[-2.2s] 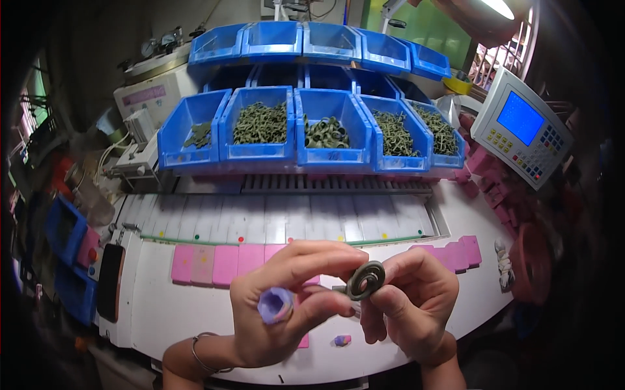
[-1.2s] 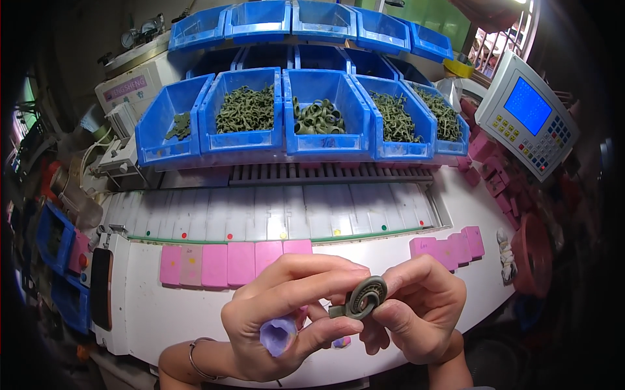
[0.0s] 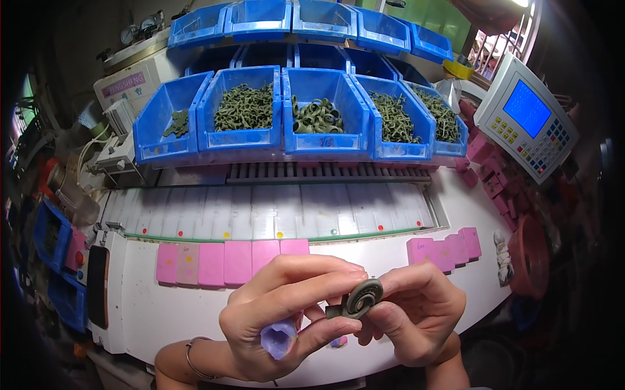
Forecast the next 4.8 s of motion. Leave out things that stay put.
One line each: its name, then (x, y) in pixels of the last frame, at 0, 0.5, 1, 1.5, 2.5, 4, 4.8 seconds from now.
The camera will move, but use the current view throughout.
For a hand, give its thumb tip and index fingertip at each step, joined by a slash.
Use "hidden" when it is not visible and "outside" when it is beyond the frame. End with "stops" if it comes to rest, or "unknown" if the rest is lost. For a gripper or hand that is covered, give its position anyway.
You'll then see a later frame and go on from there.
green wax ring: (361, 299) (360, 299) (362, 300) (361, 299) (320, 60) hidden hidden
large purple and pink mold core: (279, 338) (280, 338) (281, 339) (282, 337) (201, 281) (308, 377) (331, 343)
small purple and pink mold plug: (338, 342) (338, 342) (338, 342) (338, 342) (338, 342) (326, 373) (341, 333)
left hand: (365, 333)/(351, 279) (365, 332)/(351, 277) (364, 331)/(352, 279) (364, 335)/(353, 276) (241, 263)/(238, 235) (313, 383)/(312, 362) (327, 347)/(338, 327)
right hand: (376, 306)/(383, 291) (374, 309)/(382, 291) (375, 310)/(383, 292) (387, 310)/(383, 293) (324, 61)/(325, 61) (344, 374)/(327, 364) (334, 363)/(338, 333)

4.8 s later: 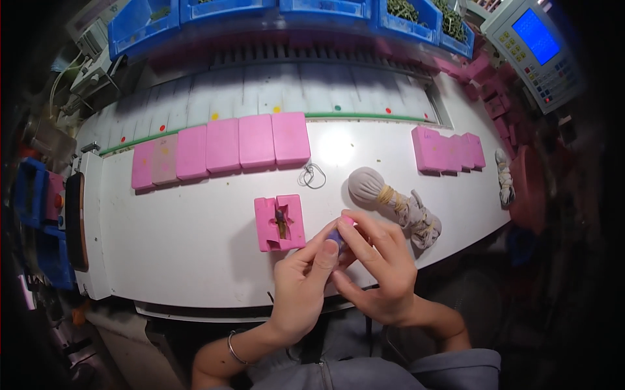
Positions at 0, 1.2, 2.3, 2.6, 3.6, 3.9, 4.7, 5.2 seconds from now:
large purple and pink mold core: (334, 240) (357, 169) (337, 234) (332, 250) (341, 268) (340, 268) (346, 258) (347, 171)
small purple and pink mold plug: (347, 223) (370, 155) (362, 218) (359, 234) (367, 263) (367, 262) (354, 242) (355, 156)
left hand: (331, 244)/(339, 222) (281, 220)/(269, 188) (328, 257)/(332, 228) (324, 262)/(327, 238) (332, 270)/(336, 252) (338, 273)/(339, 252) (343, 266)/(342, 242) (330, 277)/(344, 260)
right hand: (338, 269)/(344, 222) (354, 178)/(367, 142) (362, 211)/(355, 190) (361, 241)/(361, 222) (367, 271)/(371, 254) (376, 268)/(374, 255) (351, 273)/(361, 225) (347, 185)/(364, 144)

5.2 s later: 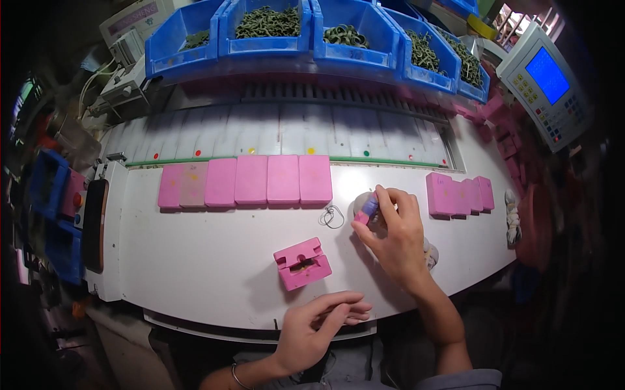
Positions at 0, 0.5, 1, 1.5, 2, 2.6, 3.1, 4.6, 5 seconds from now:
large purple and pink mold core: (365, 213) (342, 256) (344, 264) (344, 264) hidden hidden hidden (312, 288) (310, 284)
small purple and pink mold plug: (374, 199) (350, 246) (352, 247) (354, 247) (354, 247) (354, 247) (354, 247) (316, 270) (312, 270)
pink split mold with hole: (303, 263) (306, 262) (307, 268) (304, 264) (306, 262) (304, 260) (303, 261) (304, 287) (302, 287)
cloth powder pouch: (415, 244) (415, 244) (415, 244) (369, 227) (346, 250) (343, 260) (342, 274) (423, 241) (423, 241)
left hand: (342, 307)/(356, 294) (303, 251)/(287, 216) (325, 298)/(300, 246) (318, 304)/(280, 230) (319, 300)/(283, 229) (318, 296)/(284, 229) (320, 294)/(288, 227) (304, 309)/(299, 259) (314, 313)/(304, 254)
right hand: (364, 225)/(383, 189) (337, 267)/(339, 227) (303, 216)/(308, 221) (394, 253)/(372, 209) (354, 271)/(320, 252) (345, 283)/(314, 260) (343, 296)/(312, 271) (319, 308)/(323, 241) (319, 304)/(317, 247)

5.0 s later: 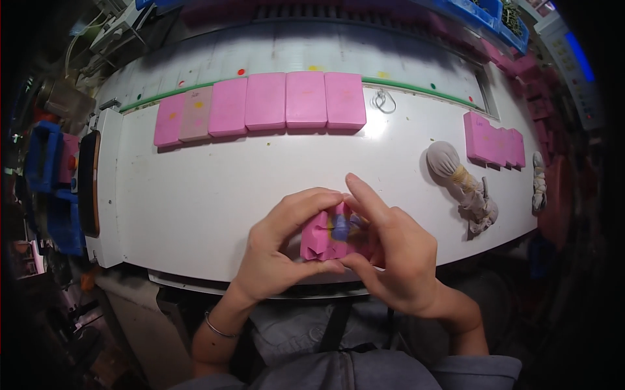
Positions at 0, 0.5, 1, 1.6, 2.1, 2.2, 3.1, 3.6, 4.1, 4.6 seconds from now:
pink split mold with hole: (332, 235) (337, 240) (341, 236) (344, 241) (344, 241) (344, 241) (344, 241) (351, 255) (360, 269) (352, 261)
dark rubber band: (383, 100) (383, 100) (383, 100) (378, 103) (362, 206) (364, 208) (405, 213) (374, 255) (356, 270) hidden
left hand: (341, 266)/(332, 192) (329, 247)/(336, 204) (324, 246)/(329, 209) (309, 239)/(308, 192) (349, 200)/(343, 190) (346, 195)/(336, 189) (339, 243)/(320, 202) (340, 277)/(347, 207) (339, 285)/(364, 228) (337, 283)/(343, 211)
right hand: (347, 254)/(353, 181) (356, 251)/(347, 190) (354, 254)/(341, 209) (380, 116)/(382, 121) (373, 195)/(357, 199) (379, 201)/(363, 200) (383, 234)/(392, 203) (364, 273)/(364, 228) (359, 281)/(363, 246) (378, 277)/(360, 240)

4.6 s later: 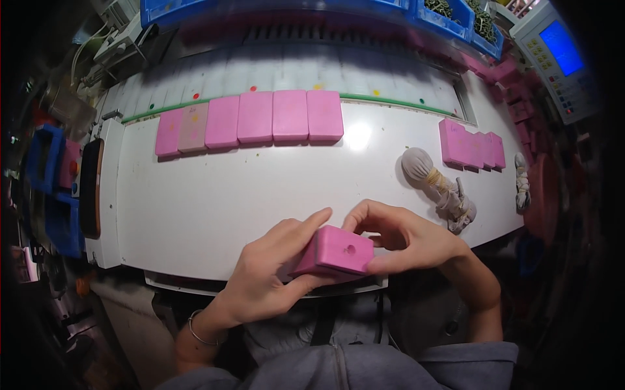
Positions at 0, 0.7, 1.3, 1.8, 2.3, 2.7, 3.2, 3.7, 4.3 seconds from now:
pink split mold with hole: (338, 253) (238, 203) (126, 83) hidden hidden hidden hidden hidden hidden
pink mold block with blue writing: (452, 142) (452, 142) (452, 142) (452, 142) (465, 146) (474, 168) (478, 190) stops
pink mold block: (472, 149) (472, 149) (472, 149) (472, 149) (473, 152) (489, 174) (492, 198) stops
pink mold block: (486, 150) (486, 150) (486, 150) (486, 150) (491, 153) (502, 177) (503, 201) stops
pink mold block: (497, 151) (497, 151) (497, 151) (497, 151) (499, 150) (510, 175) (515, 201) stops
left hand: (326, 277)/(329, 209) (206, 181)/(244, 169) (130, 83)/(117, 82) (158, 72)/(149, 57) (442, 167)/(447, 125) (456, 189)/(469, 147) (457, 119)/(456, 89) (443, 69)/(440, 49) (458, 80)/(455, 58)
right hand: (363, 267)/(346, 237) (557, 89)/(556, 80) unknown

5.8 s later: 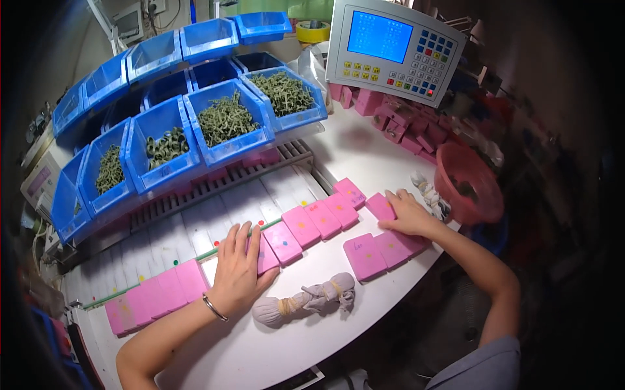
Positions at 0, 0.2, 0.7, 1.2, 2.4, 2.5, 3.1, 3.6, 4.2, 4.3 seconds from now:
pink mold block: (264, 255) (272, 253) (270, 254) (241, 258) stops
pink mold block with blue dot: (283, 243) (289, 240) (287, 241) (295, 240) (264, 248) stops
pink mold block with yellow mark: (302, 225) (307, 225) (305, 226) (311, 228) (278, 246) stops
pink mold block with red writing: (323, 217) (329, 217) (324, 218) (327, 216) (303, 234) stops
pink mold block with orange mark: (341, 210) (346, 210) (341, 209) (343, 208) (323, 225) stops
pink mold block: (350, 193) (350, 193) (350, 192) hidden (344, 214) stops
pink mold block: (381, 208) (380, 187) hidden hidden (364, 204) stops
left hand: (275, 271)/(257, 228) (286, 265)/(267, 223) (288, 267)/(271, 222) (308, 257)/(286, 215) unknown
right hand: (381, 225)/(386, 189) (382, 196)/(389, 186) (345, 209)/(341, 180) unknown

